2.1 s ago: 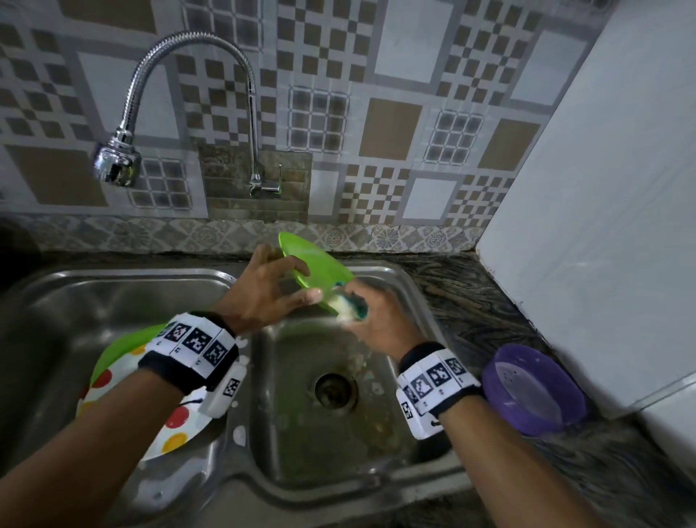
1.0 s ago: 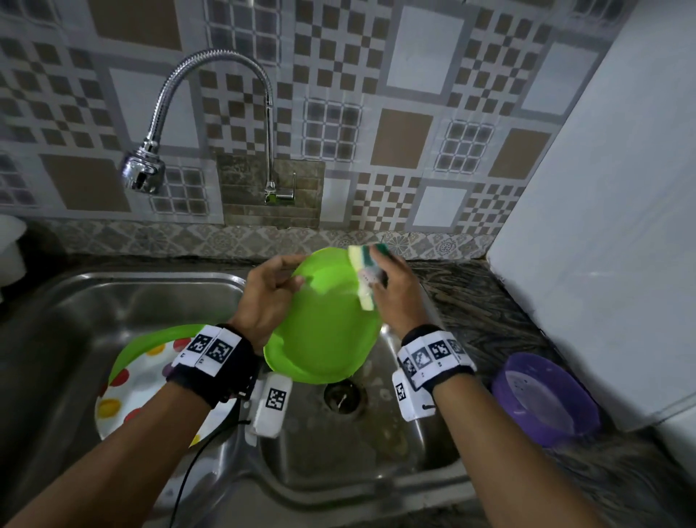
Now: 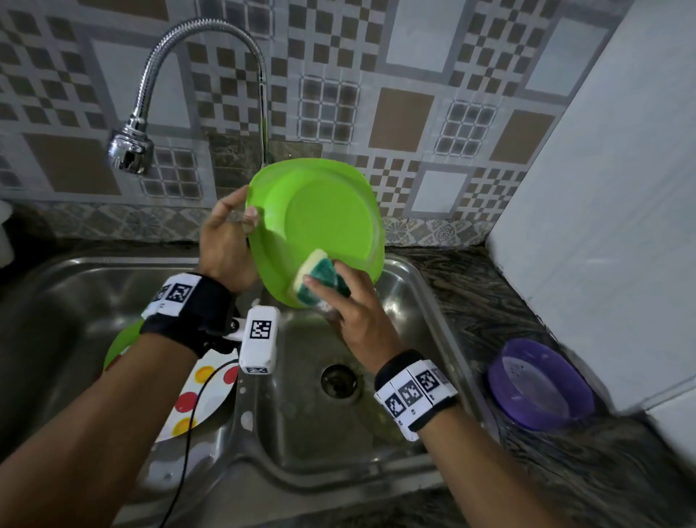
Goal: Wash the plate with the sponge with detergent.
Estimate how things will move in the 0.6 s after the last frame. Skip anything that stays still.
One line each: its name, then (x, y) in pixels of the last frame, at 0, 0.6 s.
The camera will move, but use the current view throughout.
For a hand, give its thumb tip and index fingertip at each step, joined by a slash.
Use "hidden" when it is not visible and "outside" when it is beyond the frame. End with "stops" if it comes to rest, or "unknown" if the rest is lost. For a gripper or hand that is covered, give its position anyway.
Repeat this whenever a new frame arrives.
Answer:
green plastic plate: (318, 230) (291, 252)
yellow and green sponge: (318, 279) (353, 300)
left hand: (257, 212)/(254, 194) (231, 247)/(222, 228)
right hand: (334, 305)/(311, 275) (351, 312)/(359, 281)

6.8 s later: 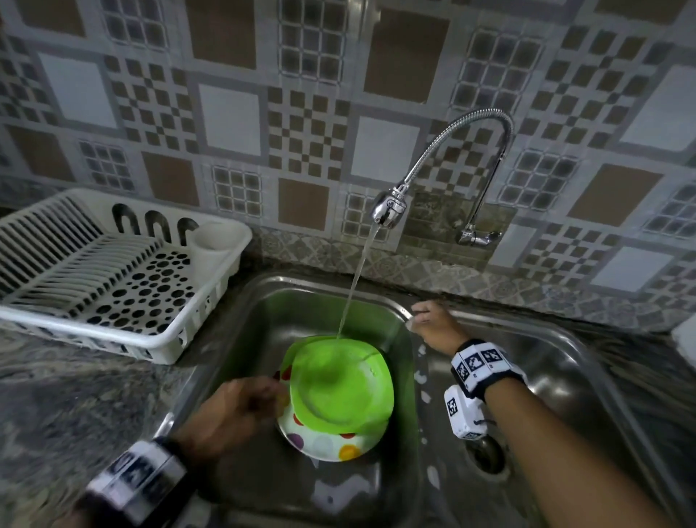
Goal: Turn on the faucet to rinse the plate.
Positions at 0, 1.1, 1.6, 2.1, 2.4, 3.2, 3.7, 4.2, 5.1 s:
green plastic plate: (340, 384) (341, 359) (356, 357) (306, 333) (308, 284) (376, 303) (332, 304) (332, 284) (368, 308)

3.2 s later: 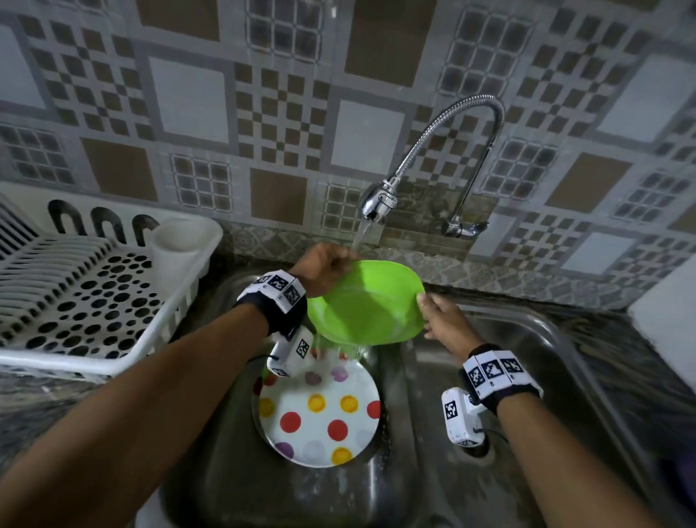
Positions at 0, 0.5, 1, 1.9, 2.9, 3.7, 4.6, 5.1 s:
green plastic plate: (368, 303) (322, 308) (324, 286) (361, 309) (368, 318) (191, 215) (70, 205) (66, 205)
left hand: (347, 266)/(359, 263) (279, 262)/(287, 249) (284, 293)/(291, 279) (338, 261)/(361, 243) (324, 287)/(340, 255) (99, 178)/(107, 148) outside outside
right hand: (419, 296)/(414, 303) (379, 293)/(371, 278) (368, 270)/(360, 258) (420, 287)/(416, 290) (417, 311)/(423, 287) (219, 202)/(203, 161) (76, 179)/(64, 162) (58, 185)/(71, 150)

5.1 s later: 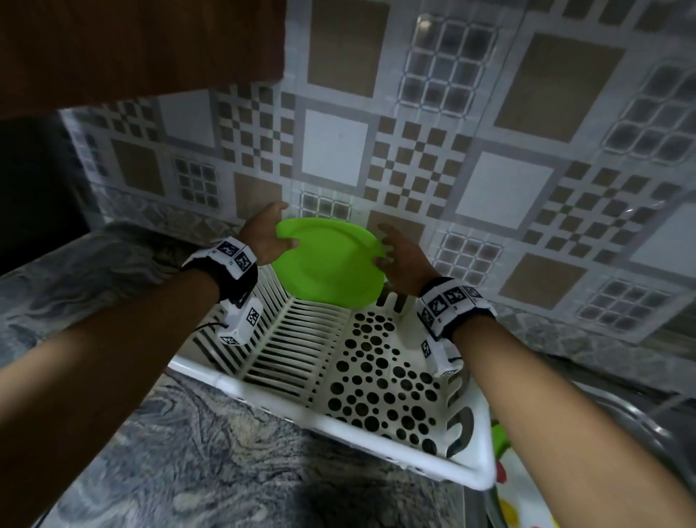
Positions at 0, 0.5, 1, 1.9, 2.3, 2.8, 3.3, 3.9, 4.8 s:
green plastic plate: (329, 262) (304, 254) stops
white polka-dot plate: (522, 492) (522, 492) (522, 492) (548, 503) (557, 467) (617, 463) (654, 422) (621, 426) (605, 401)
left hand: (299, 243)/(286, 207) (453, 258)/(469, 231) (584, 459)/(578, 446) (546, 499)/(551, 467) (580, 440)/(610, 432) outside/(676, 495) outside (659, 394)/(658, 362) outside/(658, 423)
right hand: (373, 260)/(380, 226) (496, 311)/(491, 291) (641, 490)/(632, 475) (615, 502)/(597, 466) (665, 488)/(660, 475) outside outside outside outside

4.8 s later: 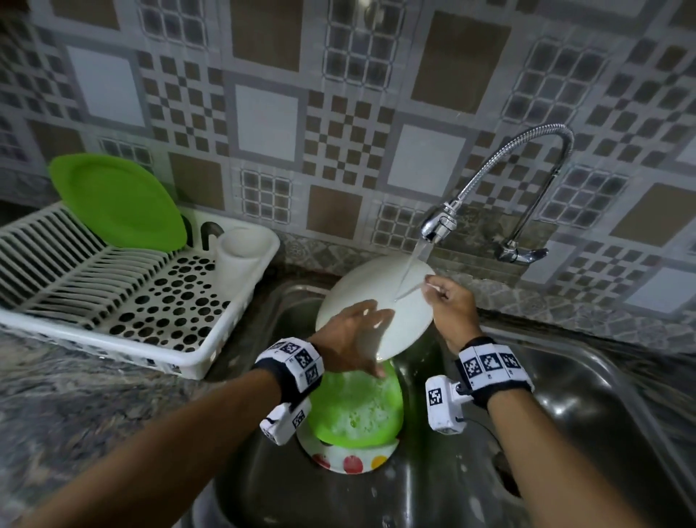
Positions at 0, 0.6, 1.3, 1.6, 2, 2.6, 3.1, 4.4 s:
white polka-dot plate: (375, 308) (405, 319) (190, 203) (107, 186) (103, 209) (110, 210) stops
green plastic plate: (353, 406) (353, 406) (353, 406) (353, 406) (353, 406) (353, 406) (353, 406) (357, 371)
left hand: (390, 377)/(388, 313) (389, 285)/(408, 275) (130, 154)/(139, 131) (39, 150)/(36, 144) (36, 177)/(32, 173) (35, 150)/(33, 126) (307, 245)/(316, 229) (317, 361)/(327, 340)
right hand: (424, 289)/(423, 278) (467, 308)/(461, 313) (232, 186)/(220, 150) (141, 172)/(118, 150) (130, 192)/(109, 171) (143, 203)/(147, 179) (337, 306)/(330, 297) (392, 392)/(394, 382)

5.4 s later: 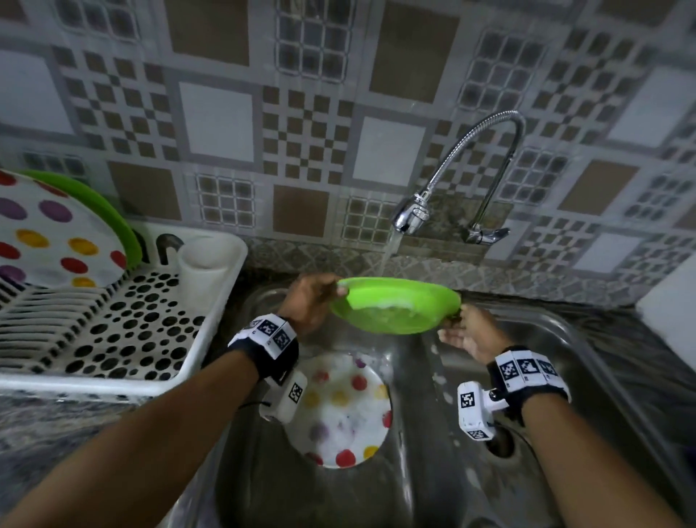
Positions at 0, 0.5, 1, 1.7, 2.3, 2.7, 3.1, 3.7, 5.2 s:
green plastic plate: (395, 305) (384, 317) (331, 302) (375, 308) (379, 306) (339, 300) (166, 223) outside (30, 257)
left hand: (343, 293)/(343, 293) (356, 271)/(366, 258) (288, 255)/(296, 242) (365, 369)/(377, 318) (341, 277)/(342, 265) (285, 270)/(290, 254) (83, 177)/(85, 148) outside (330, 338)/(336, 333)
right hand: (455, 300)/(444, 313) (443, 311)/(439, 296) (381, 283)/(381, 265) (434, 304)/(425, 298) (433, 302)/(432, 293) (397, 290)/(398, 260) (234, 205)/(228, 178) (47, 231)/(54, 212) (384, 362)/(383, 354)

